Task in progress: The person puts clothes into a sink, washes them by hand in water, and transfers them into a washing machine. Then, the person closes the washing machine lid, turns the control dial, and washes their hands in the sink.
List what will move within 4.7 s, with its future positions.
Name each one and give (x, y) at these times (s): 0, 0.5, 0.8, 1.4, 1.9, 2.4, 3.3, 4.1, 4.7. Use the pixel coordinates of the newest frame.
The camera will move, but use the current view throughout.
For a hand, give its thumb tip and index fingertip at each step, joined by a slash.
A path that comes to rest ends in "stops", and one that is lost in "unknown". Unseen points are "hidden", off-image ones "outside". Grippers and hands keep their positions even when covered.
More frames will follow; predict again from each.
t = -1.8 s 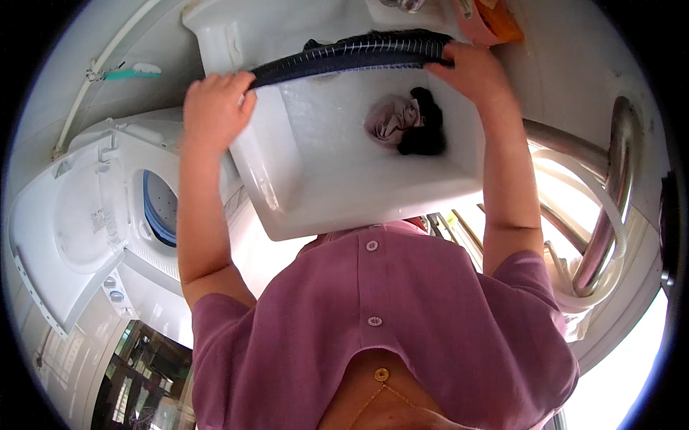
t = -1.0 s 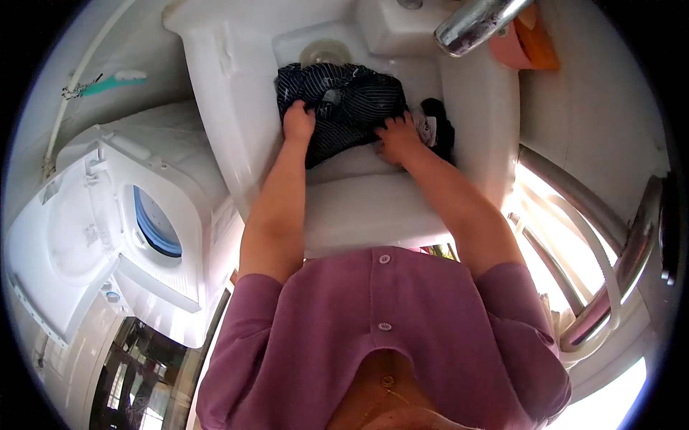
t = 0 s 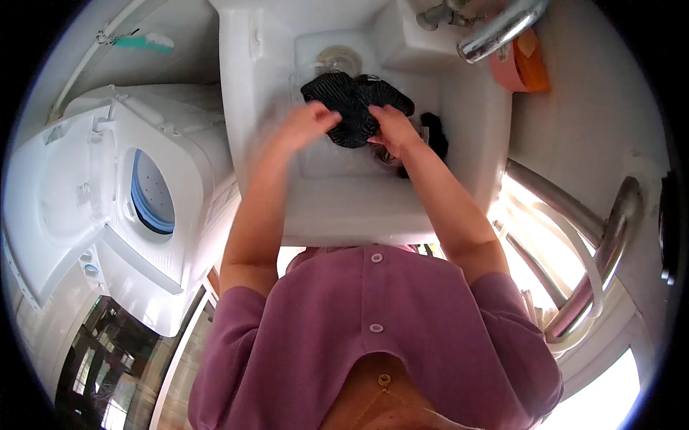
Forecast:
dark striped underwear: (353, 104) (407, 113) (383, 91) (368, 113) (352, 85) (351, 90) (387, 121) (388, 112) (337, 97)
left hand: (338, 119)/(327, 114) (340, 108)/(356, 101) (312, 85)/(319, 79) (324, 110)/(320, 98) (261, 108)/(264, 96) (361, 141)/(358, 119) (385, 112)/(379, 92) (404, 122)/(403, 107) (330, 131)/(318, 107)
right hand: (370, 112)/(367, 115) (479, 94)/(441, 78) (452, 96)/(459, 92) (402, 98)/(397, 85) (444, 108)/(441, 91) (383, 128)/(385, 123) (391, 106)/(374, 103) (384, 103)/(370, 103) (412, 83)/(417, 77)

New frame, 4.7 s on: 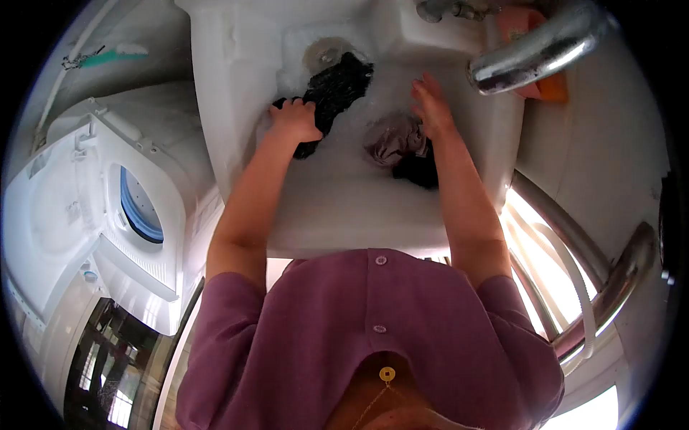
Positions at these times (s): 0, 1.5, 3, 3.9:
dark striped underwear: (328, 95) (329, 154) (315, 145) (135, 206)
left hand: (321, 133)/(308, 106) (307, 140)/(319, 119) (300, 155)/(298, 124) (112, 209)/(107, 202)
right hand: (412, 80)/(417, 73) (333, 128)/(312, 129) (316, 147)/(313, 144) (435, 108)/(433, 101)

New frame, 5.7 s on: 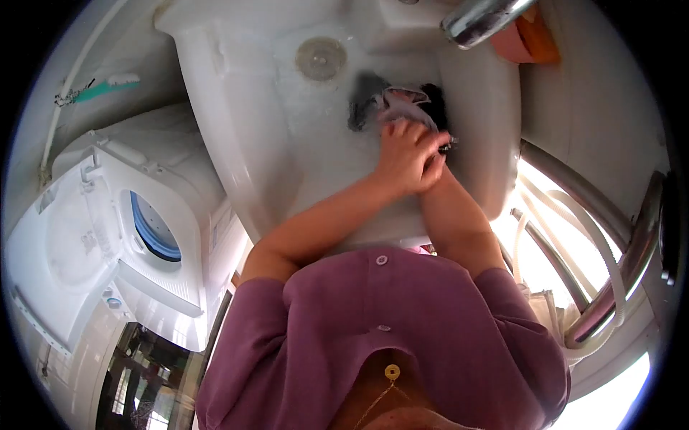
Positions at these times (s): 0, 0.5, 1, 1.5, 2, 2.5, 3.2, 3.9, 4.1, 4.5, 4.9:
light mauve underwear: (407, 110) (345, 122) (404, 120) (358, 125) (398, 128) (346, 108) (328, 116) (401, 144) (429, 134) (350, 103) (360, 93)
left hand: (436, 159)/(443, 139) (353, 131)/(340, 106) (424, 133)/(423, 123) (342, 134)/(335, 112) (400, 116)/(398, 104) (339, 137)/(342, 124) (288, 148)/(290, 125) (362, 143)/(362, 114) (333, 149)/(341, 120) (310, 113)/(304, 95) (328, 130)/(327, 123)
right hand: (418, 101)/(393, 91) (374, 127)/(382, 111) (406, 99)/(384, 96) (375, 122)/(384, 108) (367, 122)/(361, 107) (370, 129)/(369, 112) (393, 125)/(384, 118) (468, 174)/(459, 160) (530, 131)/(524, 108) (392, 113)/(398, 91) (387, 132)/(388, 117)

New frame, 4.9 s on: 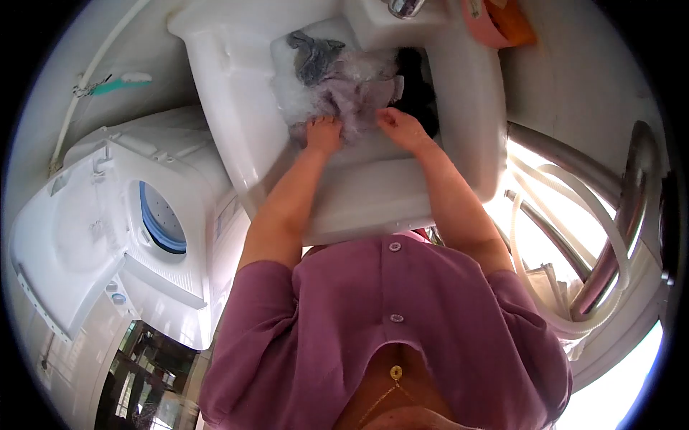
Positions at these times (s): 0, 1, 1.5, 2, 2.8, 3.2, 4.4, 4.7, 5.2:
light mauve underwear: (355, 91) (346, 46) (343, 124) (335, 138) (303, 153) (338, 150) (126, 257) (145, 223) hidden
left hand: (326, 127)/(325, 121) (339, 129)/(336, 109) (317, 125)/(318, 93) (326, 111)/(317, 86) (264, 123)/(291, 79) (352, 137)/(347, 116) (113, 273)/(99, 267) (127, 233)/(119, 225) (126, 213)/(105, 220)
right hand: (380, 123)/(381, 110) (305, 61)/(308, 29) (352, 119)/(370, 90) (353, 104)/(320, 119) (300, 182)/(294, 166) (304, 189)/(300, 166) (250, 178)/(248, 148) (340, 135)/(338, 122) (414, 86)/(415, 82)

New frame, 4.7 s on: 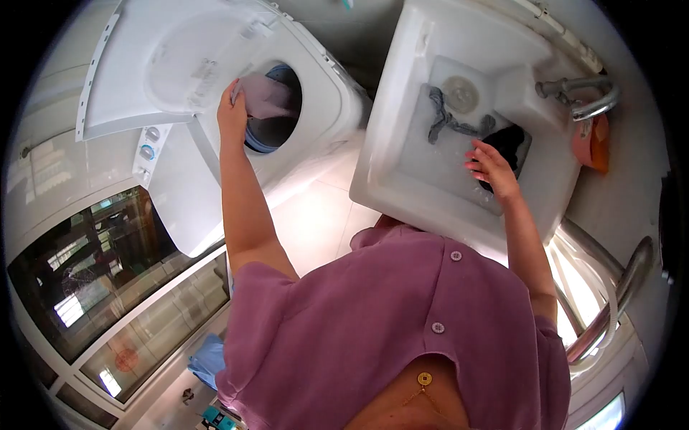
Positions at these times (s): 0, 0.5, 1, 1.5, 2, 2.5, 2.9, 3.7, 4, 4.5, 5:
black underwear: (505, 148) (505, 148) (486, 171) (499, 169) (464, 167) (474, 160) (473, 166) (460, 162) (460, 151) (504, 111) (469, 96)
left hand: (243, 90)/(237, 79) (272, 71)/(243, 60) (448, 163)/(463, 142) (509, 194)/(517, 184) (444, 160)/(452, 147) (473, 141)/(468, 134) (466, 165)/(472, 157) (450, 161)/(461, 155) (446, 154)/(453, 136) (457, 85)/(459, 74) (443, 140)/(445, 128)
right hand: (477, 151)/(471, 143) (516, 157)/(516, 155) (468, 174)/(467, 165) (505, 161)/(492, 155) (471, 170)/(472, 173) (486, 151)/(473, 152) (485, 154)/(468, 162) (472, 176)/(479, 172) (470, 165)/(473, 161) (547, 134)/(553, 123) (473, 150)/(469, 140)

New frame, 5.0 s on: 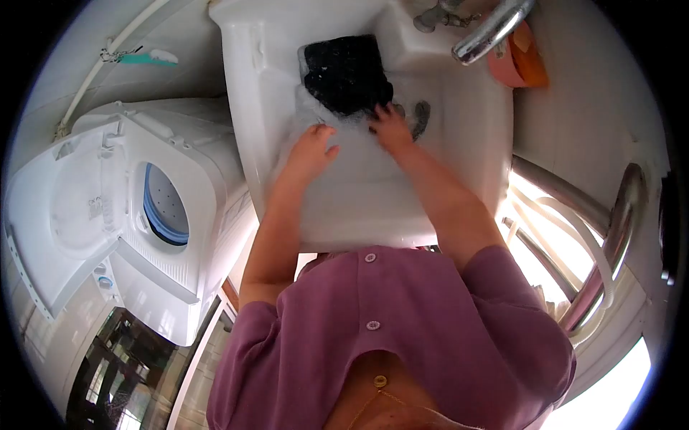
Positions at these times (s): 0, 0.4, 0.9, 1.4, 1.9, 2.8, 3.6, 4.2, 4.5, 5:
black underwear: (346, 74) (353, 105) (394, 86) (373, 157) (338, 148) (355, 155) (327, 148) (143, 212) (145, 216) hidden
left hand: (334, 144)/(330, 129) (353, 133)/(337, 90) (362, 101)/(358, 69) (358, 175)/(366, 150) (318, 130)/(331, 119) (382, 148)/(379, 141) (301, 194)/(290, 154) (112, 244)/(118, 234) (108, 215)/(113, 208) (203, 153)/(197, 141)
right hand: (380, 126)/(372, 117) (356, 115)/(339, 107) (445, 97)/(441, 86) (383, 125)/(365, 134) (326, 157)/(320, 147) (312, 191)/(314, 172) (348, 99)/(318, 111) (325, 152)/(319, 145) (400, 127)/(394, 123) (429, 117)/(428, 114)

